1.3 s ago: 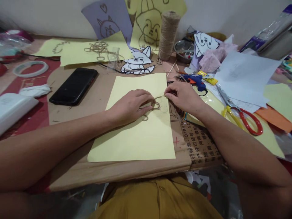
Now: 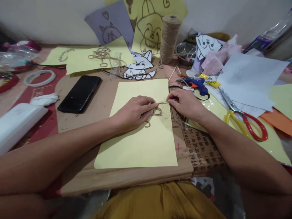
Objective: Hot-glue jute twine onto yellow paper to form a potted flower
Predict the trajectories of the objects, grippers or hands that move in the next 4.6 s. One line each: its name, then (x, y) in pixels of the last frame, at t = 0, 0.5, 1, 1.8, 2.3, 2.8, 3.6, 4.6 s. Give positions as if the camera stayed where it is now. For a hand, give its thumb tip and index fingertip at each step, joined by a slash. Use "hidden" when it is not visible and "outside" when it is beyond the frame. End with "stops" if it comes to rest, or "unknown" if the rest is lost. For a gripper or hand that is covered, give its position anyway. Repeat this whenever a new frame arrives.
blue hot glue gun: (196, 83) (196, 83) (196, 83) (196, 83) (196, 82) (230, 57) (188, 82) (178, 91)
jute twine strand: (162, 103) (162, 103) (163, 104) (166, 101) (165, 110) (163, 99) (162, 113) (159, 110)
left hand: (154, 111)/(160, 107) (153, 112)/(158, 106) (152, 112)/(160, 105) (161, 107)/(164, 103) (161, 107)/(163, 109) (157, 100)/(158, 100) (152, 106)/(154, 108) (149, 109)/(148, 109)
right hand: (169, 100)/(167, 102) (170, 101)/(167, 103) (168, 105)/(164, 107) (165, 105)/(163, 100) (197, 85)/(200, 85) (217, 71)/(226, 66) (189, 90)/(191, 90) (176, 99)/(179, 98)

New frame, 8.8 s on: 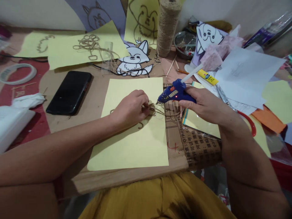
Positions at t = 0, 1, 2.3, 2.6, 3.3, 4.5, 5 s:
blue hot glue gun: (176, 92) (177, 92) (197, 70) (195, 73) (190, 79) stops
jute twine strand: (157, 109) (157, 110) (159, 108) (160, 108) (153, 105) stops
left hand: (146, 108)/(146, 109) (147, 108)/(146, 109) (152, 109)/(149, 106) (152, 109)/(149, 105) (146, 104)/(148, 105) (147, 106)/(153, 106) (146, 106)/(152, 106)
right hand: (175, 101)/(175, 99) (176, 102)/(176, 98) (195, 71)/(198, 78) unknown

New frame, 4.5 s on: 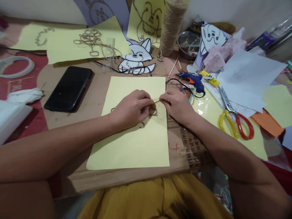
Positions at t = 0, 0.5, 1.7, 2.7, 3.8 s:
right hand: (163, 100)/(159, 103) (165, 106)/(162, 109) (163, 110)/(160, 111) (160, 111)/(156, 106) (160, 110)/(157, 107)

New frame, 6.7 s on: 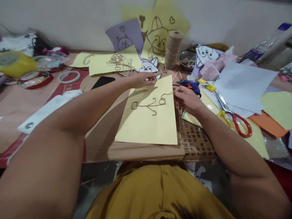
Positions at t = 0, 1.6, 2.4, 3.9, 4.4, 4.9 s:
yellow paper sheet with twine flower outline: (150, 109) hidden (153, 120) stops
jute twine strand: (169, 94) (166, 98) (160, 103) (158, 100) (158, 100) (158, 102)
right hand: (171, 94)/(176, 94) (174, 94)/(171, 96) (164, 104)/(163, 105) (162, 100)/(160, 101) (162, 99)/(162, 101) (159, 103)/(159, 104)

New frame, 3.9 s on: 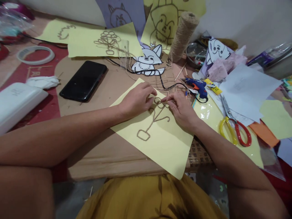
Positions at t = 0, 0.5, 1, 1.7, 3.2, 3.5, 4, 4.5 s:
blue hot glue gun: (198, 86) (198, 86) (198, 86) (198, 84) (183, 90) (183, 91) (181, 92) (180, 92)
jute twine strand: (161, 100) (161, 100) (162, 104) (169, 109) (162, 101) (160, 99) stops
left hand: (151, 97)/(155, 97) (155, 99)/(155, 100) (162, 107)/(161, 104) (160, 105)/(160, 105) (154, 102)/(151, 106) (153, 100)/(150, 101) (155, 95)/(149, 97) (155, 93)/(148, 95)
right hand: (167, 101)/(164, 103) (168, 100)/(167, 102) (163, 105)/(162, 107) (199, 86)/(201, 89) (185, 99)/(184, 98) (183, 100)/(182, 98) (182, 101)/(181, 98) (180, 101)/(179, 97)

